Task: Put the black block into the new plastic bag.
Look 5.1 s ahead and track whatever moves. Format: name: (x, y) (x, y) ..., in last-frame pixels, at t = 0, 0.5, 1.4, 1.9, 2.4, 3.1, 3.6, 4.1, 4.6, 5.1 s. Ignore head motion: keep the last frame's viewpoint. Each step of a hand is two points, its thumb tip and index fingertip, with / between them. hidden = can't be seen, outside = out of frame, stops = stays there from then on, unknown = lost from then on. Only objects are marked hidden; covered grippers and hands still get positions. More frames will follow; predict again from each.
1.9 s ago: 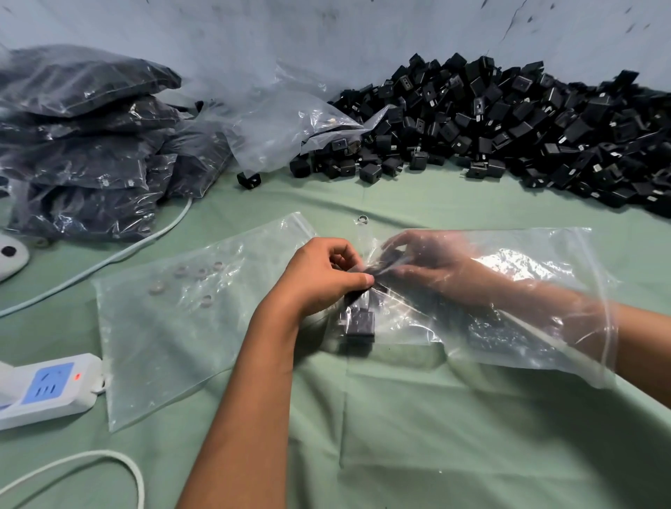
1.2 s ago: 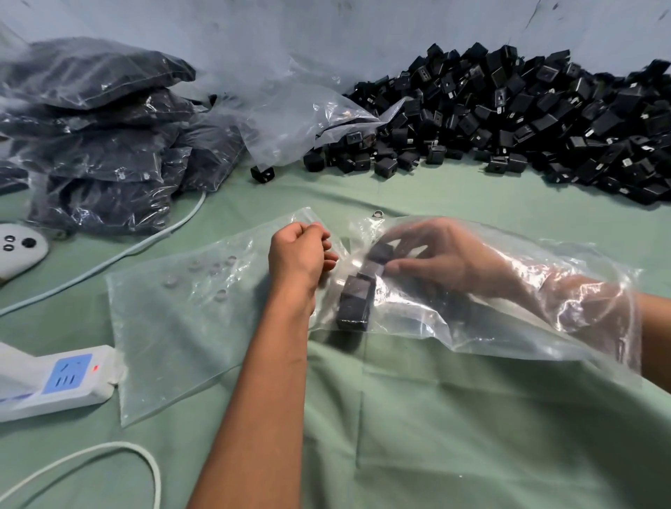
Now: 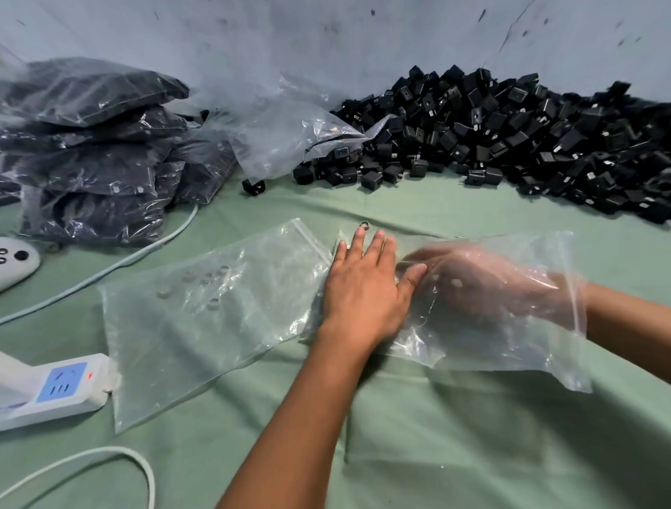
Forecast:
clear zip plastic bag: (456, 306) (436, 299) (431, 307) (436, 300) (452, 287) (430, 286) (434, 288) (431, 288) (442, 289) (424, 294)
black charger block: hidden hidden (580, 290) (508, 292) (444, 294) (373, 251) (369, 246) (347, 244) (356, 248) (365, 253)
left hand: (421, 261)/(391, 229) (417, 265)/(376, 234) (509, 258)/(521, 257) (522, 233)/(548, 234) (421, 202)/(424, 193) (341, 248)/(343, 251) (342, 248)/(343, 251) (341, 241)/(336, 235) (398, 263)/(368, 225) (506, 251)/(542, 232)
right hand: (437, 286)/(413, 273) (555, 215)/(539, 216) (558, 289)/(537, 287) (481, 306)/(486, 288) (446, 285)/(426, 264) (381, 258)/(379, 246) (379, 256)/(383, 258) (379, 259)/(358, 246) (492, 281)/(484, 291) (494, 195)/(493, 164)

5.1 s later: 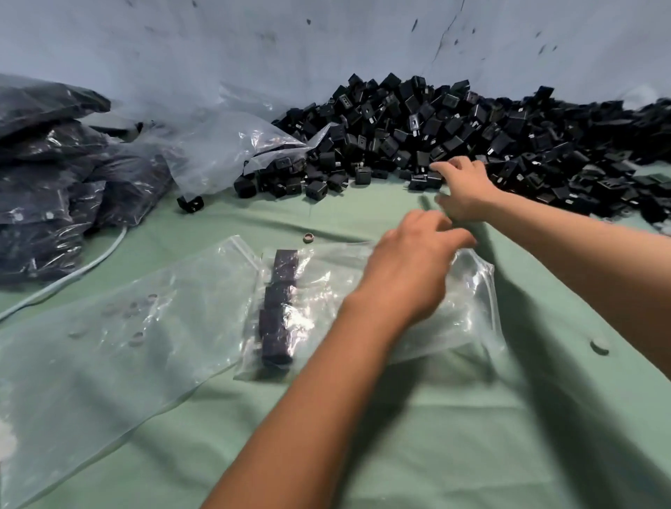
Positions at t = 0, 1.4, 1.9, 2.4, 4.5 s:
clear zip plastic bag: (369, 306) (384, 312) stops
left hand: (442, 258)/(475, 236) (474, 251)/(499, 248) (473, 243)/(494, 242) (467, 262)/(481, 259) (466, 252)/(491, 240)

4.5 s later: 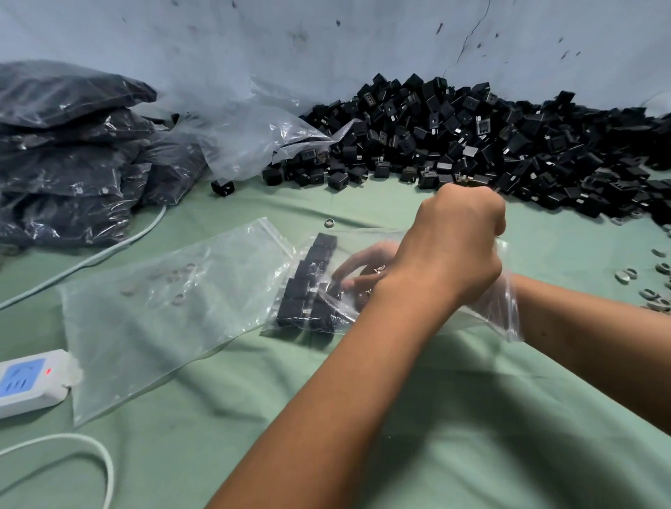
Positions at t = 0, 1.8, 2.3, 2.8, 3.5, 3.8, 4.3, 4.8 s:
clear zip plastic bag: (393, 285) (403, 283) (406, 289) (408, 289) (418, 291) (417, 294) (417, 294) (400, 297)
black charger block: hidden hidden (360, 280) (345, 278) hidden hidden hidden (342, 287)
black charger block: hidden hidden (443, 180) (443, 180) (443, 180) (443, 180) (475, 212) (524, 251)
black charger block: hidden hidden (426, 178) (426, 178) (426, 178) (426, 178) (472, 202) (515, 228)
left hand: (472, 232)/(496, 223) (503, 230)/(515, 211) (296, 230)/(300, 231) (322, 238)/(320, 230) (380, 262)/(354, 224) (380, 263)/(354, 224) (381, 262)/(354, 226) (517, 247)/(478, 264)

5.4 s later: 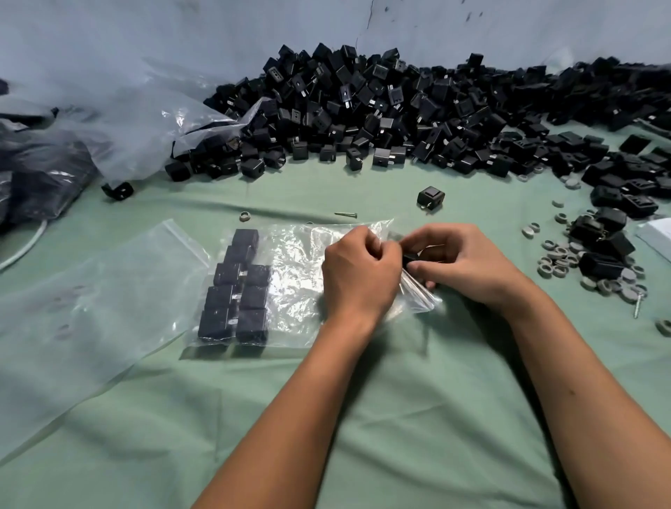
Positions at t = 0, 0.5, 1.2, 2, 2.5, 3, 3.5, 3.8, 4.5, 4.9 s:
clear zip plastic bag: (312, 285) (317, 278) (338, 261) (322, 264) (329, 263) (330, 264) (334, 270) (337, 270) stops
black charger block: (409, 259) (309, 267) (281, 250) (244, 255) stops
left hand: (387, 241)/(379, 261) (387, 219)/(380, 245) (197, 230)/(205, 235) (182, 243)/(186, 233) (198, 239)/(205, 230) (182, 241)/(189, 231) (147, 256)/(154, 238) (152, 251)/(160, 237) (196, 239)/(197, 232) (222, 246)/(216, 229)
right hand: (409, 267)/(401, 249) (375, 202)/(362, 226) (304, 251)/(292, 245) (260, 248)/(251, 246) (265, 236)/(243, 233) (270, 247)/(256, 242) (289, 296)/(275, 306) (283, 286)/(287, 300) (283, 270)/(281, 280) (287, 263)/(268, 266)

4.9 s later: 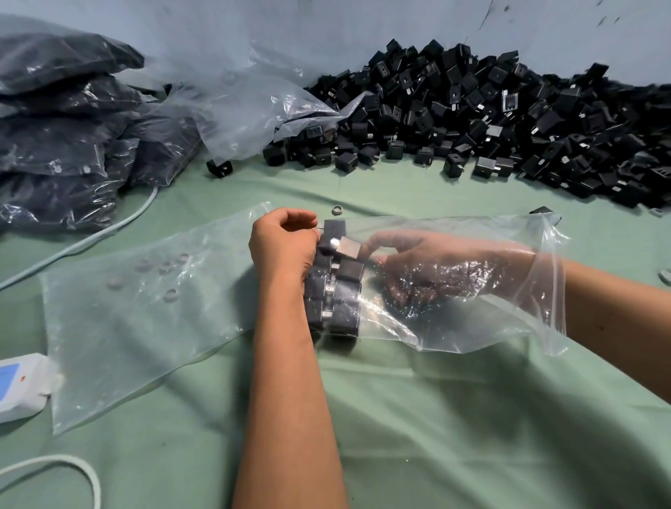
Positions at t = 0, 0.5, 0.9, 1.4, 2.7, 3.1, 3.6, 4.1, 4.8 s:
left hand: (317, 238)/(316, 220) (324, 231)/(322, 229) (322, 238)/(325, 235) (270, 238)/(292, 215) (330, 249)/(332, 242) (349, 221)/(347, 216) (337, 221)/(337, 220) (369, 240)/(355, 215) (377, 250)/(352, 213)
right hand: (378, 265)/(362, 266) (373, 248)/(355, 236) (372, 251)/(350, 243) (374, 254)/(351, 241) (355, 257)/(350, 247) (356, 253)/(347, 246) (365, 262)/(354, 250) (364, 269)/(353, 243) (550, 242)/(532, 209)

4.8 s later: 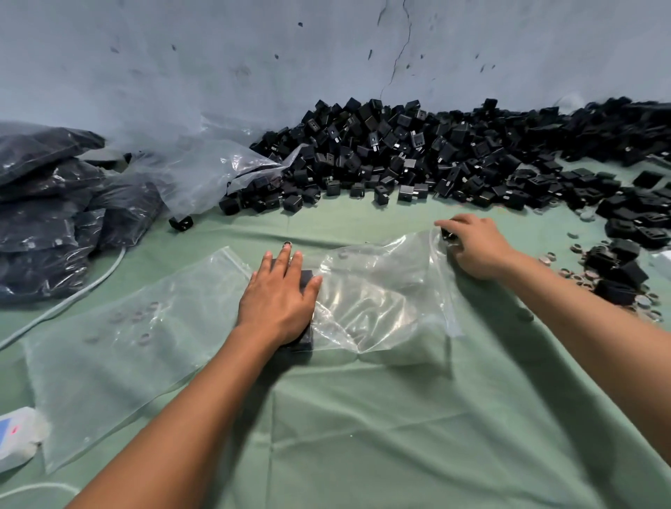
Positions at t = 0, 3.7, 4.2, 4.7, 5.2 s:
black charger block: (450, 235) (323, 270) (317, 268) (311, 267) (305, 265)
left hand: (317, 274)/(297, 247) (327, 266)/(309, 241) (313, 266)/(284, 246) (346, 272)/(316, 242) (355, 277)/(337, 246)
right hand: (457, 247)/(441, 223) (317, 294)/(312, 254) unknown

